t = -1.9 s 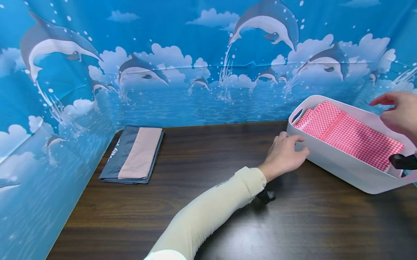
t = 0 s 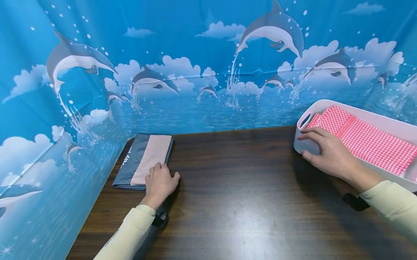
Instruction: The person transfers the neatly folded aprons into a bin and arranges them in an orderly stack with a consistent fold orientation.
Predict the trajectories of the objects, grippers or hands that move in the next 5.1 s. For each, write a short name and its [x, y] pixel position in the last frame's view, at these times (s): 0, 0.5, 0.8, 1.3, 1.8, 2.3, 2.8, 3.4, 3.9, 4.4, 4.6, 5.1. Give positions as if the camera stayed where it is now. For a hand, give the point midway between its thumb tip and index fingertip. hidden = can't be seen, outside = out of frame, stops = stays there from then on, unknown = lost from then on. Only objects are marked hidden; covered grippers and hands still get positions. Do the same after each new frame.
blue-gray and pale pink folded apron: [145, 160] [160, 164] [181, 168] [188, 170] [188, 170] [197, 173] [222, 183] [228, 187] [228, 188] [228, 188] [232, 189] [239, 196]
left hand: [166, 172] [184, 176] [204, 182] [187, 171] [177, 169] [186, 173] [210, 186] [217, 189] [216, 190] [217, 190] [221, 192] [222, 195]
right hand: [295, 147] [294, 147] [294, 148] [294, 148] [294, 148] [293, 148] [292, 148] [275, 159] [233, 196] [233, 198] [237, 200] [248, 204]

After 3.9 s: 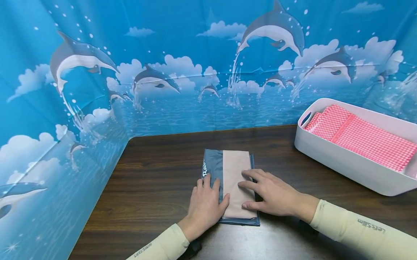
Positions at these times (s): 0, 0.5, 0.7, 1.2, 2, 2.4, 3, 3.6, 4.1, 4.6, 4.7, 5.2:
blue-gray and pale pink folded apron: [229, 186] [229, 185] [233, 187] [241, 193] [240, 193] [237, 195] stops
left hand: [218, 188] [219, 188] [222, 190] [224, 192] [214, 193] [209, 195] [214, 201] [211, 196] [211, 197] [213, 196] [211, 194] [216, 196]
right hand: [235, 194] [235, 196] [239, 198] [249, 201] [264, 195] [260, 197] [258, 199] [257, 193] [254, 194] [254, 193] [255, 193] [250, 205]

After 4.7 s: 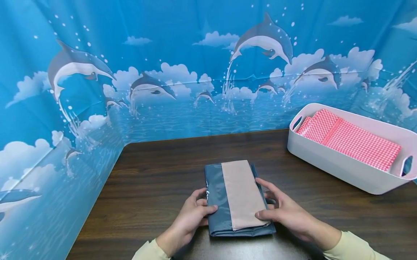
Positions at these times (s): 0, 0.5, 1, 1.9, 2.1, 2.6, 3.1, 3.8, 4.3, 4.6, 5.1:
blue-gray and pale pink folded apron: [235, 198] [235, 200] [235, 201] [236, 200] [237, 199] [238, 192] [239, 189] [251, 179] [272, 165] [293, 150] [313, 139]
left hand: [207, 197] [213, 200] [213, 202] [214, 200] [214, 199] [213, 193] [213, 190] [224, 181] [245, 169] [265, 158] [296, 148]
right hand: [250, 195] [246, 207] [246, 208] [248, 207] [249, 205] [252, 198] [254, 196] [267, 185] [292, 168] [310, 155] [328, 144]

